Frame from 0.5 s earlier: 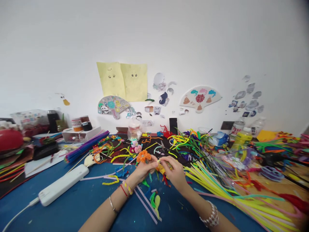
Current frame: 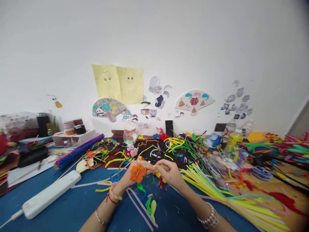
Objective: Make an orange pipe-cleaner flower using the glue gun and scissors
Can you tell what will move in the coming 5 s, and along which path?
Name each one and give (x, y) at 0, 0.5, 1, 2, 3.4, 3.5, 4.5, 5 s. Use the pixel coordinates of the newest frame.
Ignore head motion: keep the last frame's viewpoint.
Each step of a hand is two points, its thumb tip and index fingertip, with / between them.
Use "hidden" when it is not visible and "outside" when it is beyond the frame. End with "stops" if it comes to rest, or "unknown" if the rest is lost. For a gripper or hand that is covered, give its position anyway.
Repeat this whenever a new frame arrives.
short pastel yellow-green pipe cleaner: (155, 167) (154, 166) (155, 167) (156, 166) (156, 166) (156, 166) (152, 179) (149, 183)
left hand: (152, 172)/(155, 172) (150, 170)/(156, 170) (150, 172)/(154, 168) (152, 169)/(155, 166) (153, 166)/(153, 170) (153, 164)/(152, 168) (149, 163)/(148, 166) (147, 161)/(147, 163)
right hand: (157, 166)/(156, 168) (156, 166)/(156, 169) (156, 169)/(157, 172) (157, 168)/(157, 171) (157, 166)/(157, 166) (158, 165)/(157, 166) (158, 166)/(157, 169) (171, 144)/(172, 143)

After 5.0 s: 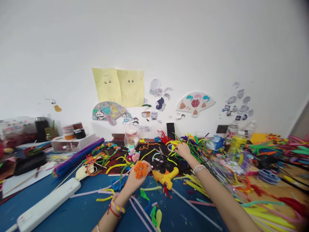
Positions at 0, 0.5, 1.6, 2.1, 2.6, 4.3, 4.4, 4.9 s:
small pale pipe-cleaner scrap with an orange bit: hidden hidden hidden hidden hidden (167, 140) (168, 141) (170, 125)
right hand: (174, 148)/(175, 147) (178, 139)/(178, 138) (181, 146)/(180, 145) (183, 149)/(183, 147) (183, 149)/(183, 147) (167, 142)/(167, 143) (169, 143)/(169, 145) (180, 140)/(180, 137)

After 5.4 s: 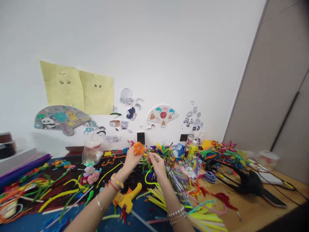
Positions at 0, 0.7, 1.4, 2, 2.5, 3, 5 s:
small pale pipe-cleaner scrap with an orange bit: (148, 153) (144, 165) (145, 165) (144, 166) (140, 168) (141, 167) (122, 154)
left hand: (147, 149)/(145, 153) (141, 162)/(138, 165) unknown
right hand: (150, 155)/(147, 156) (145, 167)/(144, 167) (146, 167)/(144, 164) (146, 166)/(144, 163) (141, 169)/(141, 169) (144, 167)/(143, 165) (127, 155)/(128, 157)

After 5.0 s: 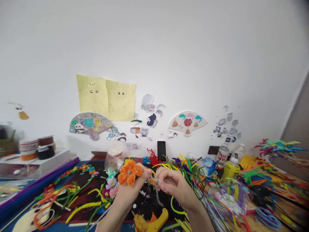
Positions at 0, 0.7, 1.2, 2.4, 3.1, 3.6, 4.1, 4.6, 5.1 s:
small pale pipe-cleaner scrap with an orange bit: (153, 182) (150, 187) (146, 191) (149, 173) (159, 169) outside hidden hidden hidden
right hand: (160, 186)/(161, 188) (155, 188)/(157, 195) (147, 195)/(149, 206) (155, 175)/(153, 171) (162, 172)/(158, 172) outside (172, 198)/(167, 191) (174, 190)/(171, 186) (174, 204)/(172, 201)

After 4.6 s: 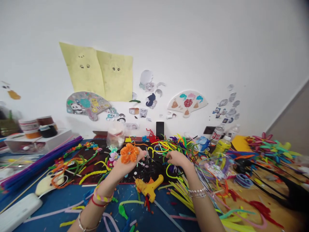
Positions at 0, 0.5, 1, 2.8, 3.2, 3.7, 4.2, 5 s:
short pastel yellow-green pipe cleaner: (131, 202) (131, 202) (131, 202) (125, 207) (142, 165) (147, 158) (146, 158) (149, 154)
left hand: (146, 151)/(143, 161) (146, 150)/(143, 159) (150, 153)/(147, 162) (143, 150)/(142, 159) (141, 156)/(140, 160) (142, 158)/(144, 159) (145, 160)/(148, 157) (148, 160)/(151, 156)
right hand: (169, 162)/(167, 159) (169, 171)/(167, 170) (173, 178)/(174, 176) (132, 202)/(131, 203) (147, 168)/(147, 171) (153, 161)/(152, 165) (149, 159)/(148, 159) (151, 157)/(150, 158)

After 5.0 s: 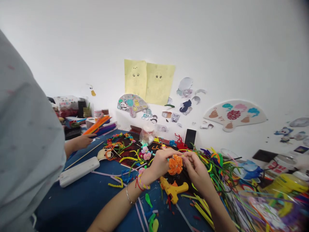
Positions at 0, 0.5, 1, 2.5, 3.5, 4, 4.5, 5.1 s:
short pastel yellow-green pipe cleaner: (182, 155) (182, 155) (181, 157) (188, 158) (189, 156) (189, 161) (189, 164) (190, 165)
left hand: (181, 159)/(185, 157) (179, 159)/(183, 157) (180, 161)/(182, 161) (184, 159)/(183, 160) (183, 158)/(181, 158) (184, 163)/(184, 160) (182, 169)/(183, 168) (182, 168)/(184, 168)
right hand: (184, 158)/(182, 158) (184, 159)/(182, 159) (184, 162)/(183, 162) (190, 156)/(186, 156) (190, 161)/(184, 157) (190, 161)/(186, 161) (190, 165)/(185, 165) (189, 169)/(184, 170)

